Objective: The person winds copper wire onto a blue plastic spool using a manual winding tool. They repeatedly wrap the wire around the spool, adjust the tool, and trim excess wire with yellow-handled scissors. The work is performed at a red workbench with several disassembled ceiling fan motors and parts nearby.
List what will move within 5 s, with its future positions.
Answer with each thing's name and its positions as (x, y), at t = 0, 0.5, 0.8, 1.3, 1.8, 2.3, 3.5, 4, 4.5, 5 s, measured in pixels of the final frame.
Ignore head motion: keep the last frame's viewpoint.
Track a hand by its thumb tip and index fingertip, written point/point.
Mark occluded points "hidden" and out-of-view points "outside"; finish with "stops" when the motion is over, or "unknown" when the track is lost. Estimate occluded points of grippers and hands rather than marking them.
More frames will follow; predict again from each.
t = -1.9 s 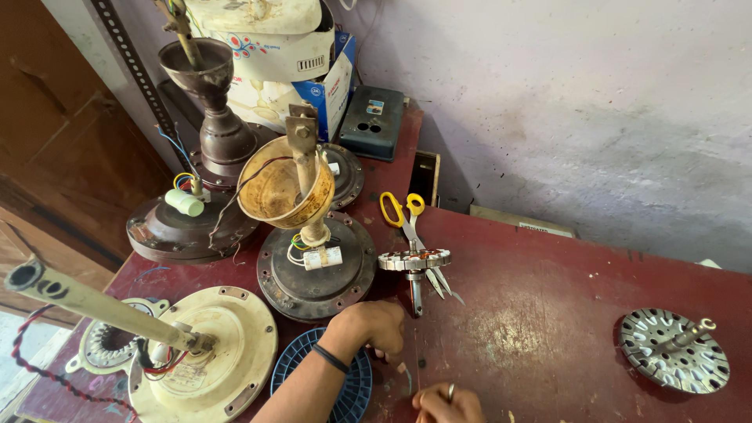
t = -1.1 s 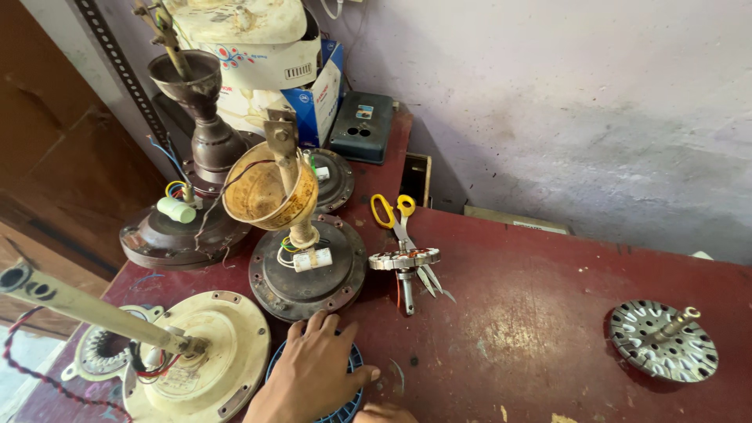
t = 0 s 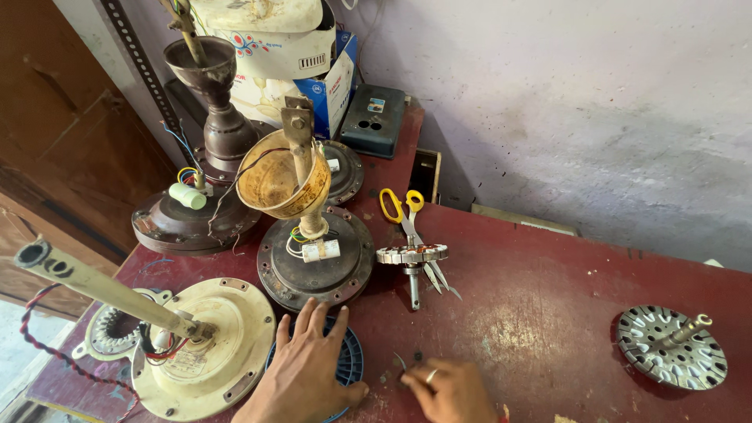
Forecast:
blue plastic spool: (317, 367) (331, 363) (339, 350) (356, 350) (357, 354) (355, 373) (350, 350) stops
thin copper wire: hidden hidden hidden hidden hidden hidden (404, 314) (401, 311) (393, 302) (385, 298)
left hand: (363, 393)/(336, 303) (365, 411)/(352, 316) (369, 405)/(371, 309) (377, 417)/(407, 330) (386, 416)/(404, 330) outside/(405, 342) (447, 214)/(450, 208) (424, 211)/(426, 208) (407, 199)/(405, 198) (405, 202)/(403, 201)
right hand: (406, 381)/(409, 378) (421, 354)/(437, 372) (403, 349)/(419, 362) (403, 355)/(418, 365) (400, 363)/(414, 362) (399, 359)/(415, 366) (424, 339)/(435, 338) (422, 343)/(428, 340) (402, 277)/(401, 257) (397, 275)/(400, 269)

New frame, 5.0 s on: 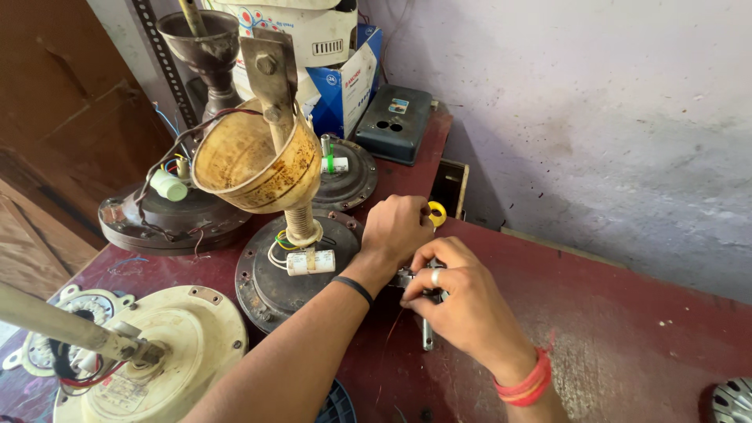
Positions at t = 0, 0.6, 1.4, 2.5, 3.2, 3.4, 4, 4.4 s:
thin copper wire: (392, 329) (402, 348) (381, 382) (408, 307) (379, 350) (369, 332) (392, 312) (389, 354)
left hand: (425, 217)/(423, 215) (431, 221)/(431, 218) (435, 227)/(433, 223) stops
right hand: (408, 303)/(413, 296) (444, 277)/(449, 272) (401, 388)/(398, 376) (424, 371)/(424, 363) (411, 313)/(407, 289) (412, 288)/(412, 281) (424, 265)/(427, 262) (439, 319)/(440, 311)

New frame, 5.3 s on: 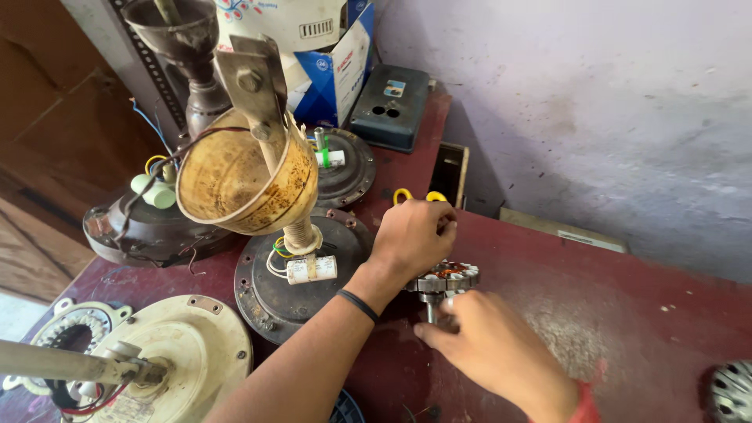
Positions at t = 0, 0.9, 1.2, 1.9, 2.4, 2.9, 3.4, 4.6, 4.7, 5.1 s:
thin copper wire: (414, 405) (419, 408) (421, 409) (426, 348) (433, 238) (415, 356) (417, 360) (453, 328) (450, 328) (418, 379)
left hand: (451, 222)/(451, 220) (476, 261)/(471, 249) (468, 248)/(468, 241) (449, 239)/(453, 240) (431, 226)/(435, 229) (424, 221)/(430, 223) (429, 221)/(432, 227) (438, 254)/(448, 242) (438, 257)/(449, 241) (431, 280)/(451, 243)
right hand: (427, 329)/(447, 328) (443, 299)/(444, 304) (438, 308)/(432, 310) (434, 415)/(426, 419) (450, 327)/(432, 334) (420, 289)/(414, 289) (419, 279)/(416, 284) (468, 361)/(460, 368) (460, 374)/(452, 382) (458, 297)/(439, 302)

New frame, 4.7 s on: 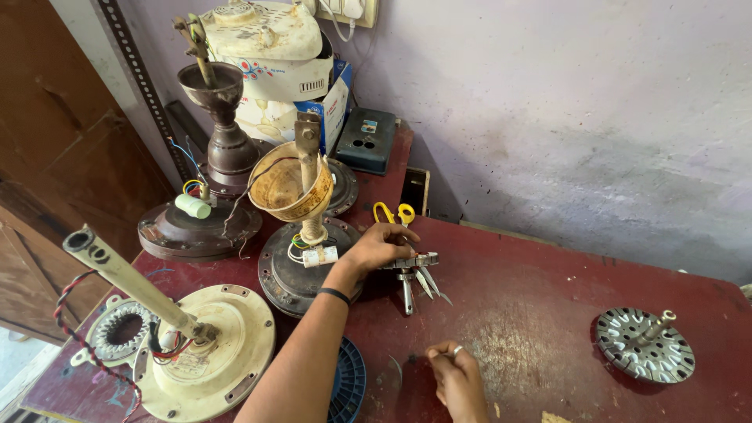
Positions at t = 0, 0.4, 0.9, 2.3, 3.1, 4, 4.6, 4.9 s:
blue plastic spool: (338, 383) (338, 383) (338, 383) (315, 386) (322, 387) (309, 405) (317, 406) (317, 412)
thin copper wire: (421, 313) (397, 354) (395, 356) (394, 303) hidden hidden hidden hidden
left hand: (408, 255)/(416, 243) (403, 273)/(418, 244) (402, 271)/(412, 251) (343, 415)/(350, 326) outside/(375, 340) outside/(359, 363) outside/(344, 344) outside/(341, 350)
right hand: (431, 351)/(425, 359) (426, 285)/(411, 291) (413, 295)/(408, 299) outside (412, 373)/(421, 368) (403, 367)/(414, 366) (402, 366)/(413, 368) (399, 371)/(412, 369)

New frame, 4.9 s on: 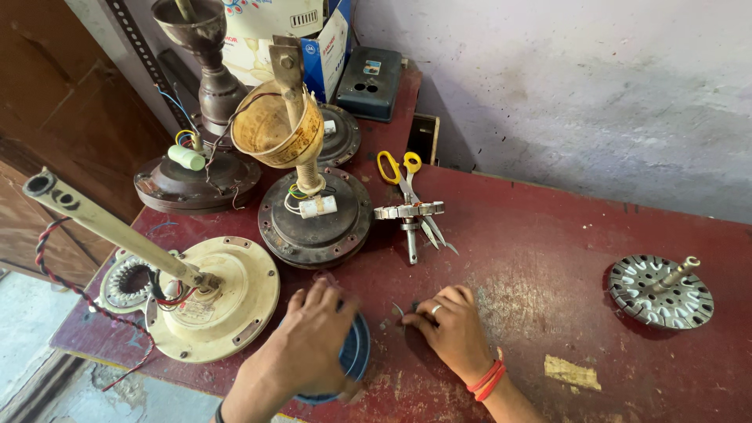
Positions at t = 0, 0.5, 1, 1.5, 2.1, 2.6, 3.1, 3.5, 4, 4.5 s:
blue plastic spool: (324, 355) (330, 355) (325, 357) (336, 344) (332, 341) (325, 334) stops
thin copper wire: hidden hidden hidden hidden (391, 269) (386, 295) (371, 282) (390, 279) (412, 276) (406, 265)
left hand: (350, 398)/(347, 299) (350, 418)/(391, 310) (340, 404)/(347, 309) (365, 396)/(382, 298) (344, 383)/(378, 324) (407, 242)/(397, 244) (394, 212)/(393, 216) (426, 223)/(427, 223) (400, 274)/(396, 280) (394, 266)/(396, 271)
right hand: (406, 319)/(418, 316) (403, 329)/(413, 322) (402, 332)/(407, 322) (416, 329)/(406, 322) (409, 340)/(387, 324) (417, 335)/(405, 327) (416, 332)/(405, 325) (417, 332)/(405, 324) (433, 273)/(422, 273) (416, 228)/(411, 230)

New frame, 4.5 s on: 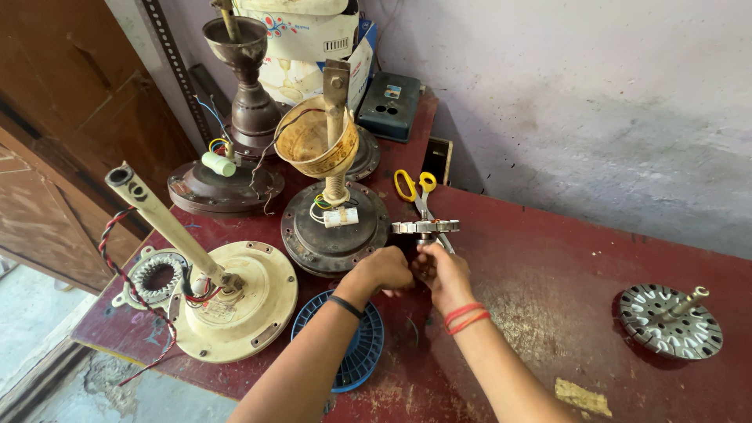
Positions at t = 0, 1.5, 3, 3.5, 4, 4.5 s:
thin copper wire: (415, 282) (419, 296) (425, 295) (424, 300) (424, 287) (425, 313)
left hand: (404, 283)/(405, 287) (409, 215)/(424, 222) (427, 315)/(407, 310) (422, 258)/(428, 269) (416, 315)/(421, 327) (425, 261)/(430, 269)
right hand: (426, 246)/(421, 248) (423, 336)/(417, 338) (436, 286)/(431, 295) (441, 333)/(434, 341) (423, 247)/(418, 250) (434, 366)/(430, 370)

